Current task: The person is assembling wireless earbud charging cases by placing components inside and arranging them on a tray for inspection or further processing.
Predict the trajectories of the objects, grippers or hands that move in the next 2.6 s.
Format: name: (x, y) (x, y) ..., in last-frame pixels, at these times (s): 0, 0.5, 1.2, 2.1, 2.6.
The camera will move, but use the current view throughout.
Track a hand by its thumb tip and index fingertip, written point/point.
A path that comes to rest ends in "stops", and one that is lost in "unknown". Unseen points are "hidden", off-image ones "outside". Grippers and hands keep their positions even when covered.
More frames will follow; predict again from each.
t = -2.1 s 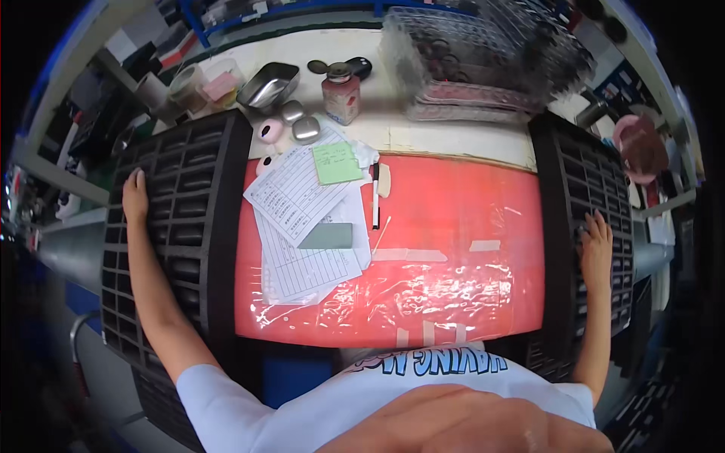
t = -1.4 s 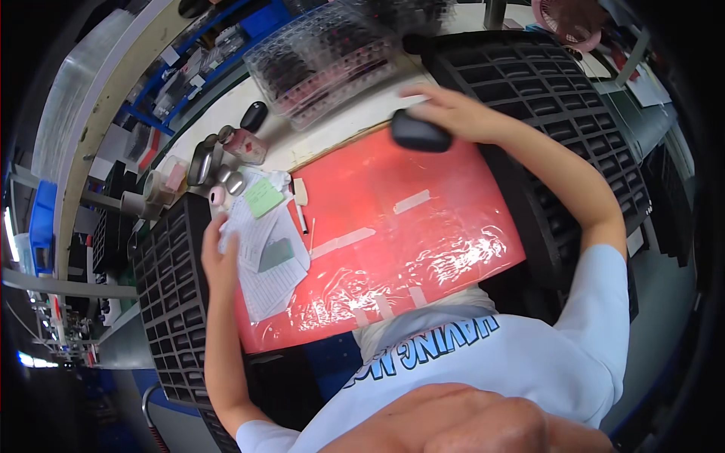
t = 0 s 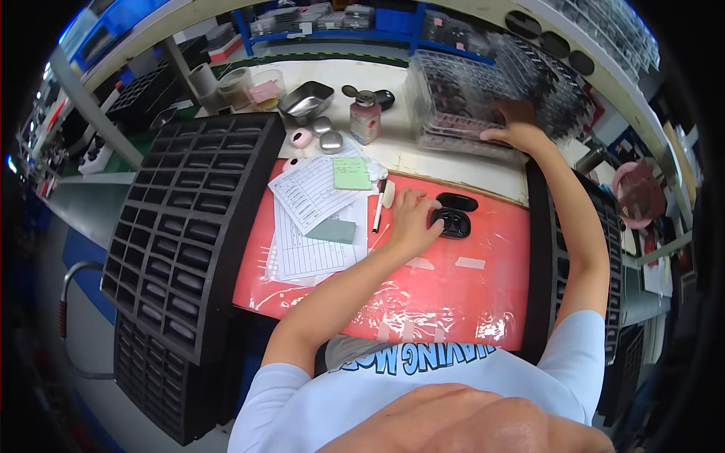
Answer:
clear plastic tray: (464, 93) (320, 162) outside hidden hidden
left hand: (439, 223)/(436, 205) (430, 213)/(428, 201) (436, 206)/(434, 196) (416, 186)/(419, 182) (540, 278)/(530, 302)
right hand: (486, 135)/(492, 103) (410, 223)/(383, 200) outside (444, 147)/(419, 111) (643, 365)/(653, 334)

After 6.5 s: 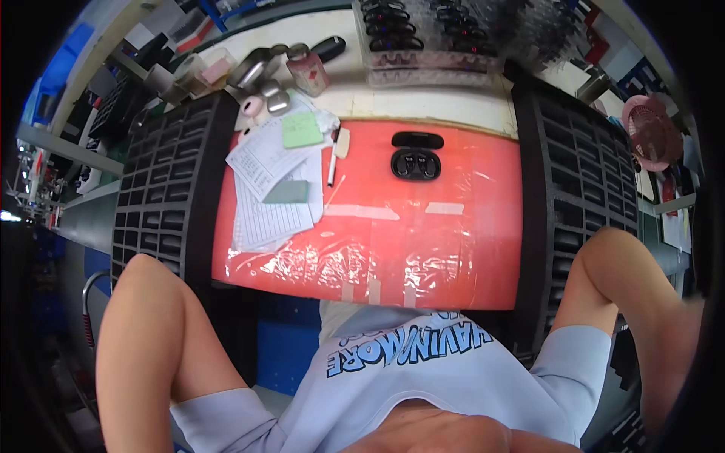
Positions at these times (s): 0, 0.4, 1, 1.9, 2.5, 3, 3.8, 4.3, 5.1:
black earbud charging case: (416, 159) (416, 159) (416, 159) (416, 159) (416, 159) (419, 165) (381, 145) (378, 148) (370, 144)
black earbud charging case: hidden hidden hidden hidden hidden hidden (559, 115) (521, 92) (434, 141)
black ear-hook earbud: hidden hidden (422, 90) (411, 153) (405, 154) (390, 159) stops
black ear-hook earbud: hidden hidden (424, 98) (437, 155) (429, 154) (378, 148) stops

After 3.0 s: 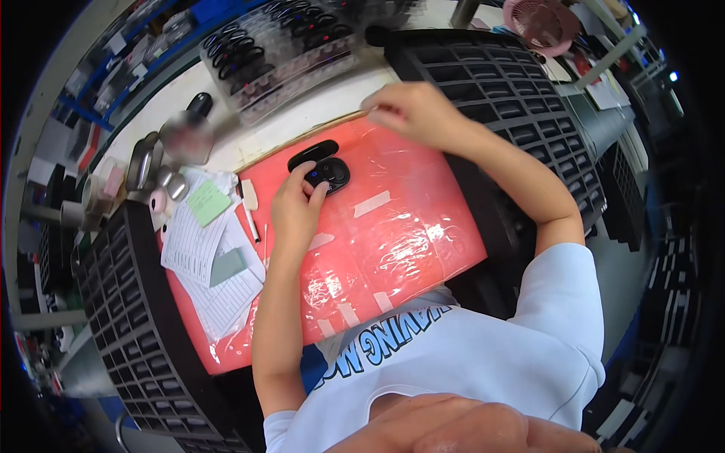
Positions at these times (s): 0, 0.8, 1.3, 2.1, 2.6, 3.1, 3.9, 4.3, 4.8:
black earbud charging case: (325, 171) (283, 171) (278, 177) (267, 179) stops
black earbud charging case: hidden (441, 49) (390, 48) (328, 141) stops
black ear-hook earbud: hidden hidden hidden hidden hidden (272, 40) (318, 159) (313, 158) hidden
left hand: (323, 186)/(312, 170) (260, 160)/(255, 155) (276, 161)/(254, 151) (309, 179)/(300, 156) (305, 174)/(304, 165) (272, 165)/(264, 152) (305, 167)/(309, 143) (305, 164)/(303, 143) (331, 156)/(316, 142)
right hand: (379, 116)/(371, 104) (444, 53)/(436, 34) (411, 31)/(404, 26) (329, 109)/(324, 109) (253, 59)/(246, 51) (263, 50)/(260, 46) (357, 127)/(344, 123) (352, 136)/(343, 125) (476, 99)/(468, 87)

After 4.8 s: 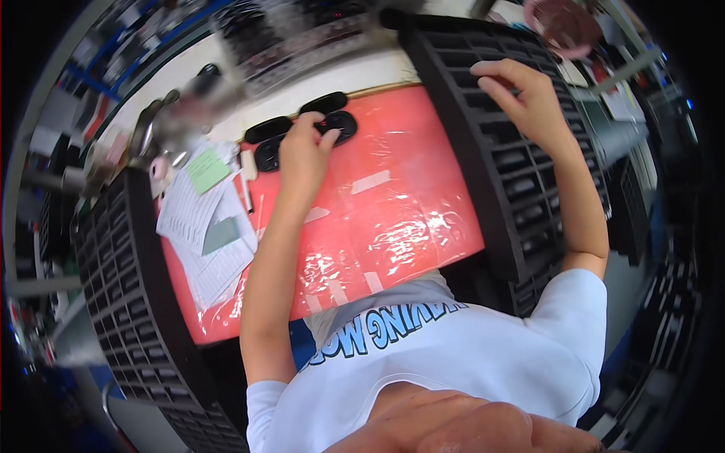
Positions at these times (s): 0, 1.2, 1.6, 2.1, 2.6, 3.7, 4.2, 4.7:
black earbud charging case: hidden (415, 147) (392, 108) (383, 108) stops
black ear-hook earbud: hidden hidden hidden (344, 11) (353, 71) (370, 118) (374, 117) (377, 115)
black ear-hook earbud: hidden hidden hidden hidden (381, 69) (396, 106) stops
left hand: (334, 133)/(321, 118) (430, 170)/(402, 122) (408, 158)/(378, 116) (418, 183)/(403, 143) (372, 130)/(355, 100) (370, 136)/(362, 117) (407, 137)/(406, 113) (382, 216)/(389, 187)
right hand: (485, 86)/(478, 73) (434, 164)/(416, 121) (400, 81)/(391, 77) (352, 13)/(341, 1) (357, 62)/(358, 62) (406, 106)/(396, 89) (518, 173)/(509, 144) (530, 202)/(520, 171)

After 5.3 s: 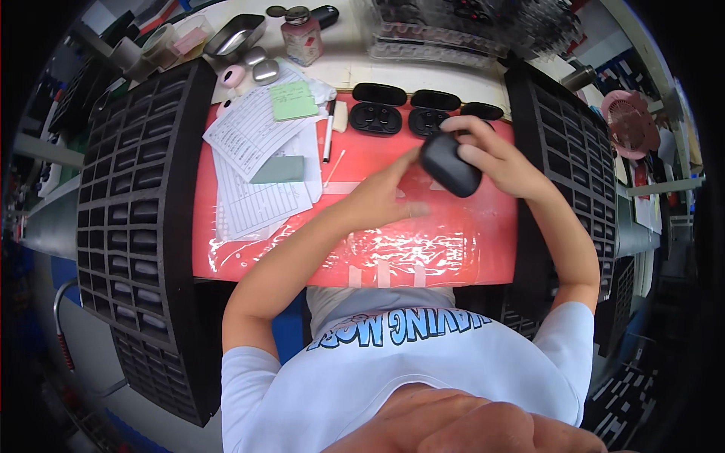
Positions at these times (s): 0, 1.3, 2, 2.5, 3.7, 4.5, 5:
black earbud charging case: (451, 164) (399, 177) (404, 178) (404, 178) (404, 178) (402, 178) (393, 174)
black ear-hook earbud: hidden outside (404, 79) (402, 165) (392, 163) hidden hidden
black ear-hook earbud: hidden hidden hidden (438, 181) (414, 177) hidden hidden
left hand: (423, 206)/(422, 155) (397, 158)/(390, 131) (369, 126)/(365, 109) (402, 170)/(405, 155) (390, 169)/(394, 146) (397, 168)/(380, 145) (387, 147)/(382, 138)
right hand: (463, 152)/(447, 132) (405, 2)/outside outside (424, 167)/(417, 168) (420, 189)/(418, 174) (562, 250)/(568, 229) (568, 278)/(571, 255)

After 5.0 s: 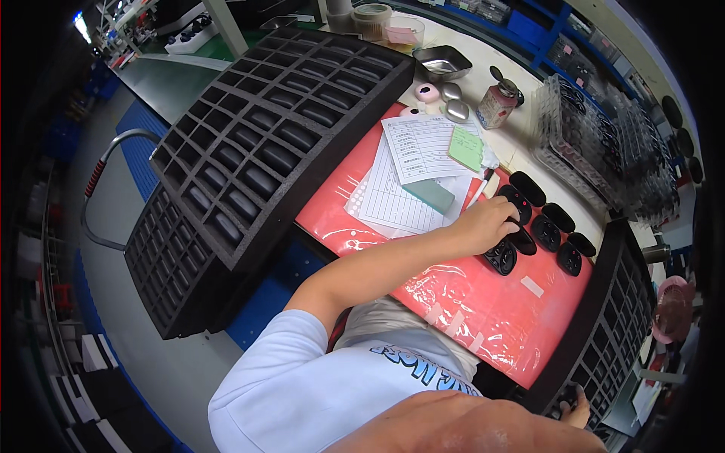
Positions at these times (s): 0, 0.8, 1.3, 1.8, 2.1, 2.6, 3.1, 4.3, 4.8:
black earbud charging case: (504, 251) (530, 238) stops
black earbud charging case: (569, 398) (587, 304) (567, 246) (536, 273) stops
black ear-hook earbud: hidden hidden hidden hidden hidden (567, 97) (585, 100) (539, 273) (536, 231)
black ear-hook earbud: hidden hidden hidden hidden hidden hidden hidden (557, 288) (563, 268)
left hand: (513, 229)/(513, 220) (549, 278)/(565, 231) (545, 264)/(556, 220) (530, 214)/(538, 195) (528, 220)/(537, 206) (527, 226)/(537, 216) (528, 234)/(537, 229) (534, 268)/(540, 265) (528, 222)/(540, 221)
right hand: (565, 410)/(578, 392) (603, 299)/(599, 282) (590, 247)/(573, 226) (557, 260)/(552, 250) (580, 226)/(578, 212) (567, 102)/(570, 89) (585, 92)/(582, 95) (569, 290)/(563, 278) (565, 281)/(568, 262)

